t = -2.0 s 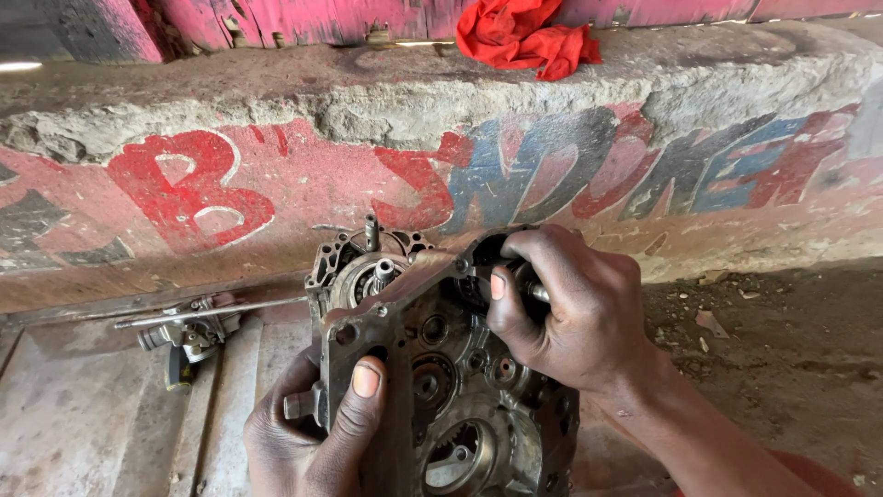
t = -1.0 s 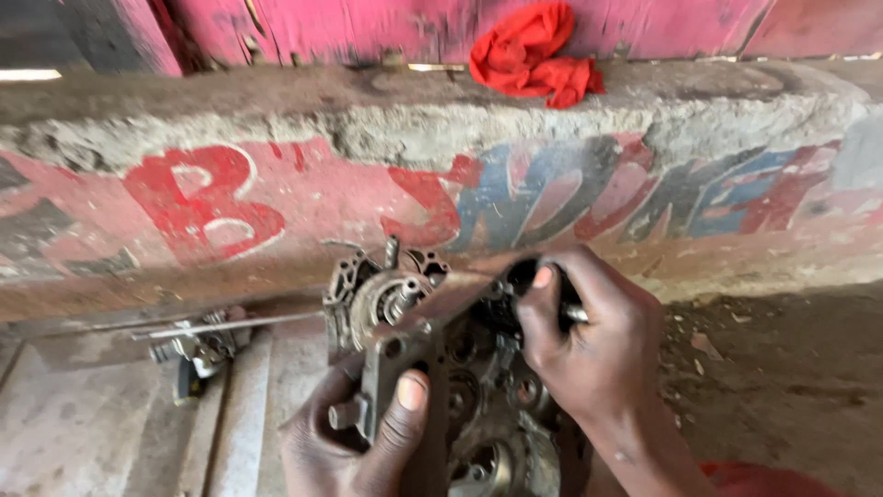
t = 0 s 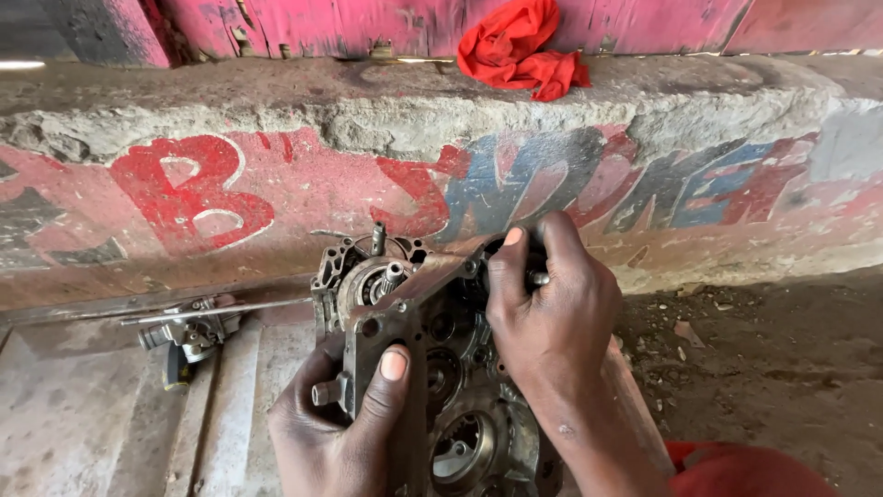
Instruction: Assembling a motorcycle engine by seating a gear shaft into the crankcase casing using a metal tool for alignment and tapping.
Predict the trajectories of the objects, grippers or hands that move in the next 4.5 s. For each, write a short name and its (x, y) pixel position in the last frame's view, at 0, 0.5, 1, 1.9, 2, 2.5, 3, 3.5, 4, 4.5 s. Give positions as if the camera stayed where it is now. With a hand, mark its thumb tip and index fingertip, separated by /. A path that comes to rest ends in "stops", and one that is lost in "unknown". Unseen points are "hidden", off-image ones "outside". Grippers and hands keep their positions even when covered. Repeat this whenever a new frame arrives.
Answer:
dark metal crankcase half with bearing holes: (448, 373) (456, 365) (456, 362) (465, 352) (469, 353) (452, 360) (455, 359) stops
splined gear shaft with spring: (534, 277) (517, 273) (524, 274) (526, 280) (525, 287) (525, 292) (521, 282) stops
left hand: (399, 354)/(393, 339) (399, 354)/(384, 323) (407, 359)/(401, 338) (411, 358)/(422, 293) (411, 358)/(425, 286) (392, 363)/(386, 333) (399, 358)/(383, 321) (401, 355)/(391, 330) (397, 357)/(391, 338) (403, 362)/(387, 322)
right hand: (518, 233)/(533, 268) (527, 286)/(517, 269) (527, 288)/(524, 269) (517, 312)/(553, 286) (509, 321)/(557, 295) (514, 316)/(561, 301) (526, 291)/(550, 303) (512, 292)/(530, 287) (527, 298)/(537, 263) (557, 300)/(537, 200)

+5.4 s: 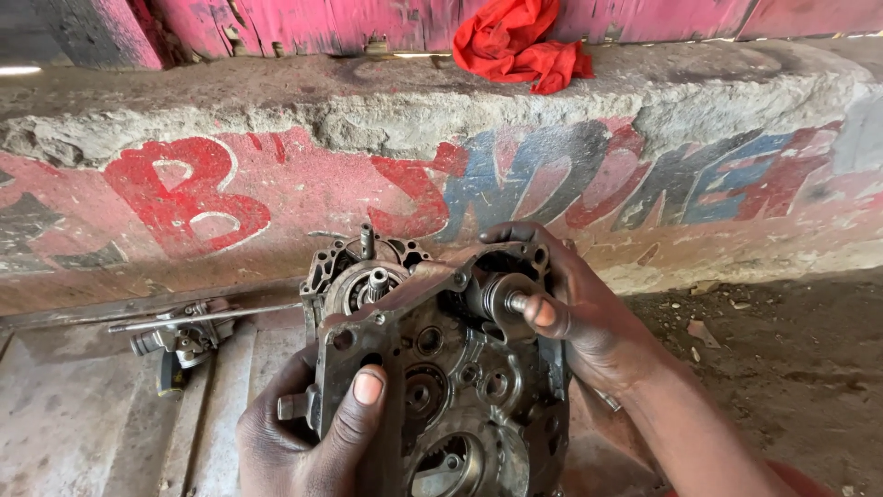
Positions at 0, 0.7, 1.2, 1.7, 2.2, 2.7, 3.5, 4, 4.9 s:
dark metal crankcase half with bearing holes: (441, 380) (442, 379) (442, 377) (441, 377) (442, 378) (443, 379) outside hidden (450, 369)
splined gear shaft with spring: (505, 297) (504, 298) (506, 300) (506, 298) (507, 298) (508, 300) (596, 338) hidden (877, 458)
right hand: (537, 313)/(488, 239) (528, 309)/(493, 254) (540, 306)/(506, 234) (528, 297)/(493, 262) (544, 305)/(500, 248) (546, 305)/(498, 257) outside/(567, 218) unknown

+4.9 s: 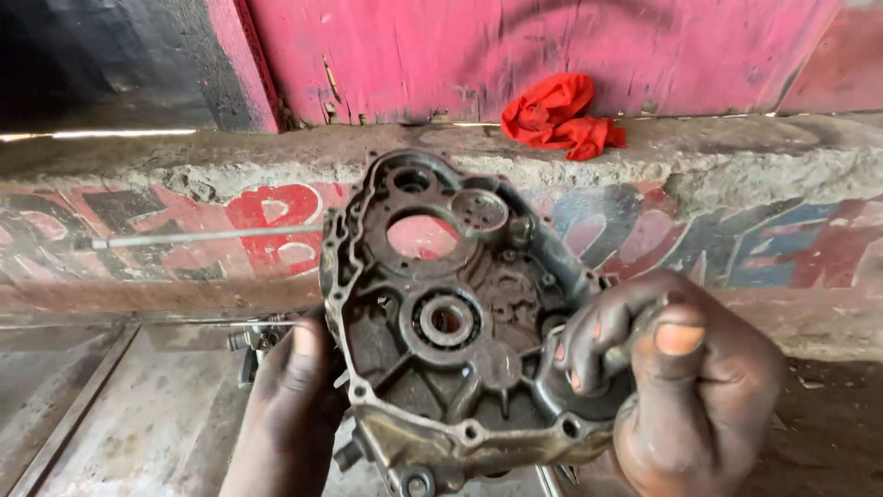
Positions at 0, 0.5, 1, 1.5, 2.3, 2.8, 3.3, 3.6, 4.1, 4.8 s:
dark metal crankcase half with bearing holes: (462, 318) (415, 332) (434, 326) (436, 337) (432, 339) stops
splined gear shaft with spring: (648, 331) (530, 362) (547, 351) (548, 384) (532, 376) (528, 378) (534, 380) (534, 382) (531, 381) (528, 377)
left hand: (312, 323)/(368, 292) (348, 314)/(359, 291) (371, 312)/(380, 306) (369, 307)/(385, 288) (368, 315)/(384, 296) (375, 324)/(384, 299) (378, 331)/(386, 303) (379, 332)/(385, 307) (388, 337)/(385, 310) (363, 396)/(339, 339)
right hand: (667, 328)/(592, 353) (528, 362)/(502, 380) (547, 344)/(516, 370) (557, 370)/(517, 388) (534, 363)/(499, 395) (531, 368)/(497, 399) (533, 369)/(498, 396) (537, 369)/(504, 392) (534, 372)/(507, 392) (529, 370)/(504, 388)

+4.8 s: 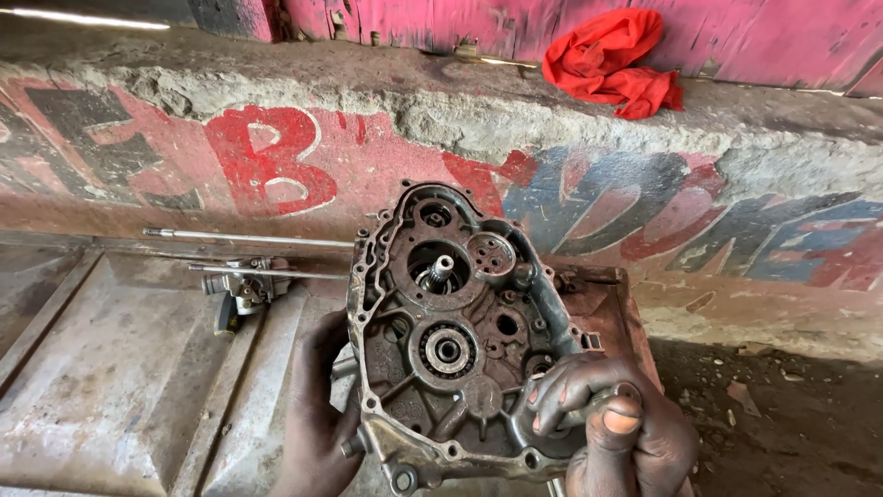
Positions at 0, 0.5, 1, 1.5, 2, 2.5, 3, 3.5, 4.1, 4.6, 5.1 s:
splined gear shaft with spring: (604, 399) (608, 406) (602, 406) (601, 429) (600, 424) (597, 416) (605, 415) (601, 413) (601, 411) (605, 399) (595, 413)
left hand: (369, 383)/(344, 311) (387, 362)/(338, 298) (309, 296)/(345, 275) (395, 318)/(385, 272) (397, 322)/(382, 272) (386, 297)/(392, 293) (384, 297)/(395, 296) (383, 297)/(391, 298) (439, 166)/(417, 166) (439, 172)/(425, 195) (439, 173)/(432, 193)
right hand: (618, 397)/(559, 403) (622, 415)/(562, 412) (620, 408)/(557, 407) (616, 442)/(560, 418) (612, 423)/(553, 415) (608, 407)/(551, 411) (616, 408)/(557, 411) (613, 407)/(558, 404) (611, 397)/(557, 404) (616, 385)/(558, 406) (602, 400)/(546, 417)

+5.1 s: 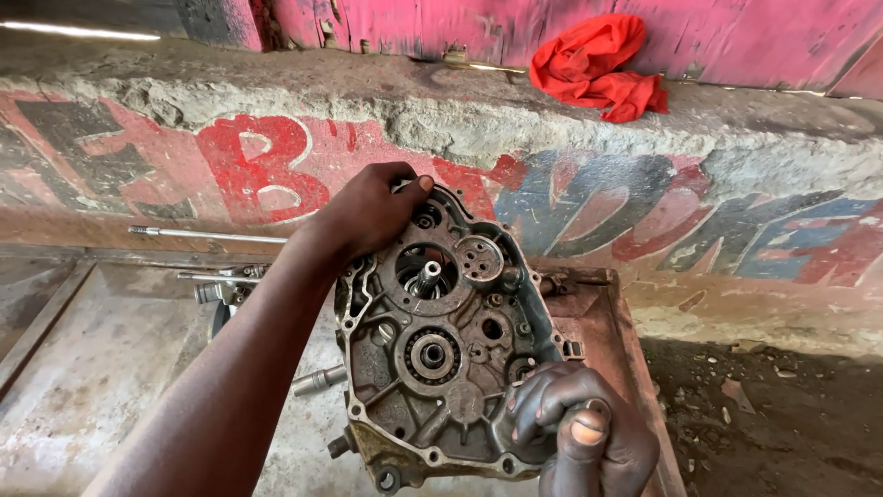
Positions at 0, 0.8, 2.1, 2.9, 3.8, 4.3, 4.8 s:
dark metal crankcase half with bearing holes: (450, 338) (447, 346) (422, 341) (434, 332) stops
splined gear shaft with spring: (582, 413) (572, 423) (517, 458) hidden hidden hidden hidden
crankcase half with crankshaft and long studs: (428, 275) (428, 275) (400, 288) (432, 286) (434, 281) (433, 285) (428, 285)
metal hammer: hidden hidden (578, 362) (584, 303) (534, 247) (523, 247) (512, 239)
left hand: (429, 179)/(423, 198) (553, 473)/(518, 418) (496, 416)/(507, 433) (484, 417)/(493, 438) (476, 423)/(491, 433) stops
right hand: (585, 400)/(533, 418) (593, 443)/(526, 409) (538, 324)/(559, 331) (563, 271)/(563, 256) (518, 275)/(498, 228) (534, 273)/(497, 228) (514, 256)/(485, 219)

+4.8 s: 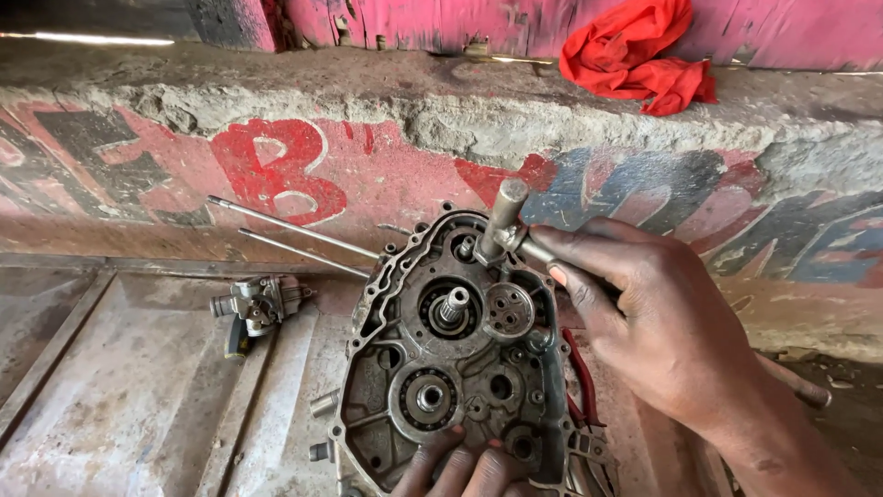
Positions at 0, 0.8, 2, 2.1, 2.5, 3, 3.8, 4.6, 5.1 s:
metal hammer: (548, 260) (536, 280) (530, 281) (530, 275) (528, 275) (515, 284) (520, 289) (481, 360) (509, 323)
right hand: (551, 278)/(516, 236) (530, 299)/(497, 258) (528, 297)/(499, 247) (529, 300)/(501, 245) (525, 301)/(500, 251) (518, 305)/(494, 252) (520, 301)/(495, 251) (489, 377)/(455, 344) (502, 361)/(480, 333)

